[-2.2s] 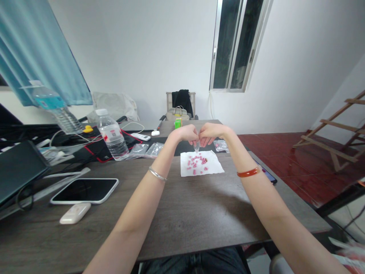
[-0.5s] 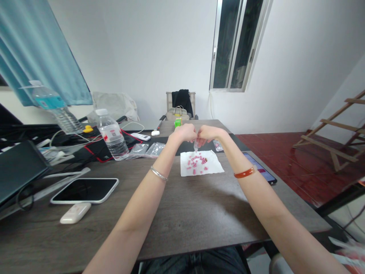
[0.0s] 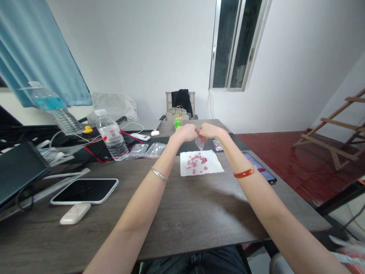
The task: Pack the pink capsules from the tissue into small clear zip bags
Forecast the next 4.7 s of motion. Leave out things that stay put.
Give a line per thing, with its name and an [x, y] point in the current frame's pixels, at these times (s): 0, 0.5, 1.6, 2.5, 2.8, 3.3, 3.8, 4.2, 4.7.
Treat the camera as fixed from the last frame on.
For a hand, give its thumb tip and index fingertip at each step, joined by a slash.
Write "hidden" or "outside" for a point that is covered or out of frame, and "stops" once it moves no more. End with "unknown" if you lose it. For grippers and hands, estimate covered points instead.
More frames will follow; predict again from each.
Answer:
small clear zip bag: [200, 142] [197, 141] [196, 137] [210, 146] [207, 148] [210, 144] [204, 146] [203, 143] [193, 140]
left hand: [194, 136]/[196, 137] [194, 135]/[192, 140] [193, 133]/[194, 134] [205, 144]/[205, 146] [203, 151]/[201, 149] [208, 168]/[199, 153] [205, 164]/[199, 157] [199, 157]/[202, 156] [194, 149]/[197, 152]
right hand: [200, 135]/[199, 142] [198, 135]/[200, 141] [203, 124]/[197, 144] [211, 139]/[208, 144] [208, 139]/[209, 142] [200, 145]/[208, 138] [195, 155]/[208, 136] [196, 151]/[208, 134] [198, 150]/[200, 153]

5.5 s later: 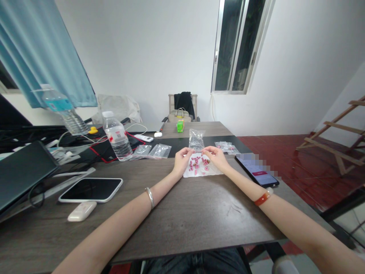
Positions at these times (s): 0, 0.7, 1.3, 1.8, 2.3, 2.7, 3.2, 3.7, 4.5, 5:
small clear zip bag: [196, 141] [199, 141] [200, 142] [201, 142] [201, 144] [190, 139] [162, 148] [159, 150] [162, 152] [162, 152]
small clear zip bag: [229, 148] [229, 148] [229, 148] [229, 148] [229, 148] [229, 148] [229, 148] [229, 148] [227, 148] [223, 132]
left hand: [194, 151]/[194, 154] [197, 152]/[197, 154] [197, 154]/[198, 155] [198, 154]/[199, 155] [198, 153]/[197, 157] [189, 147]/[191, 150] [162, 151]/[160, 154] unknown
right hand: [202, 150]/[202, 153] [201, 152]/[200, 154] [201, 153]/[201, 155] [201, 153]/[202, 156] [201, 153]/[201, 156] [194, 149]/[193, 152] [172, 151]/[173, 151] [164, 157]/[169, 157] [225, 149]/[228, 147] [235, 135]/[234, 137]

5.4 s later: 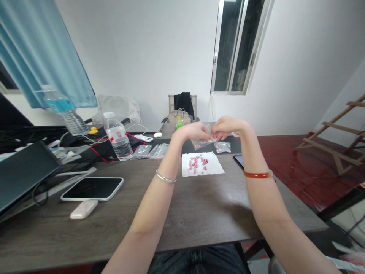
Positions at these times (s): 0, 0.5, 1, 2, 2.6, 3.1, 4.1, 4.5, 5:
small clear zip bag: [205, 138] [201, 145] [203, 143] [206, 139] [204, 140] [206, 142] [201, 142] [198, 146] [208, 146]
left hand: [209, 140]/[207, 142] [208, 142]/[203, 144] [209, 140]/[203, 143] [203, 135]/[204, 140] [200, 136]/[200, 140] [201, 139]/[202, 140] [196, 140]/[196, 141] [196, 139]/[197, 140] [208, 141]/[210, 142]
right hand: [211, 136]/[213, 137] [208, 142]/[207, 143] [207, 139]/[208, 143] [205, 135]/[206, 139] [205, 135]/[207, 139] [207, 135]/[207, 140] [201, 137]/[205, 142] [204, 132]/[201, 150] [213, 138]/[200, 144]

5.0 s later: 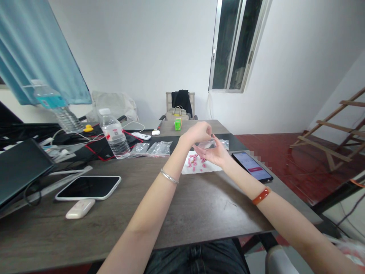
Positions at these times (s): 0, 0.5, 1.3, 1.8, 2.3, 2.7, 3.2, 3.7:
small clear zip bag: [208, 144] [218, 143] [215, 148] [219, 141] [224, 139] [227, 143] [224, 145] [224, 145]
left hand: [207, 139]/[209, 140] [212, 140]/[217, 143] [213, 148]/[210, 145] unknown
right hand: [212, 136]/[198, 142] [221, 132]/[213, 135] [213, 139]/[211, 145] [205, 142]/[223, 133] [212, 137]/[229, 130] [218, 138]/[227, 140] stops

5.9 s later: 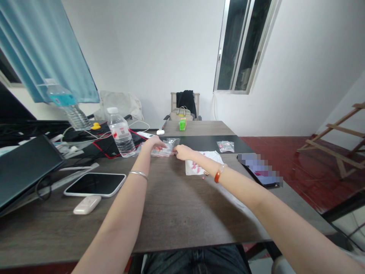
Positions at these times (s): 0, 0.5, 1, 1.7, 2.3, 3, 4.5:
pink capsule: [204, 177] [204, 177] [204, 177] [204, 177] [203, 176] [199, 160] hidden
pink capsule: hidden hidden hidden [206, 174] [206, 174] [206, 174] [201, 160]
left hand: [167, 149]/[164, 146] [174, 142]/[177, 141] [174, 147]/[173, 141] [173, 149]/[175, 143] stops
right hand: [178, 155]/[171, 153] [175, 153]/[171, 154] [177, 158]/[173, 158] [181, 155]/[172, 155] [205, 178]/[200, 180] [203, 160]/[199, 162] [205, 160]/[201, 161]

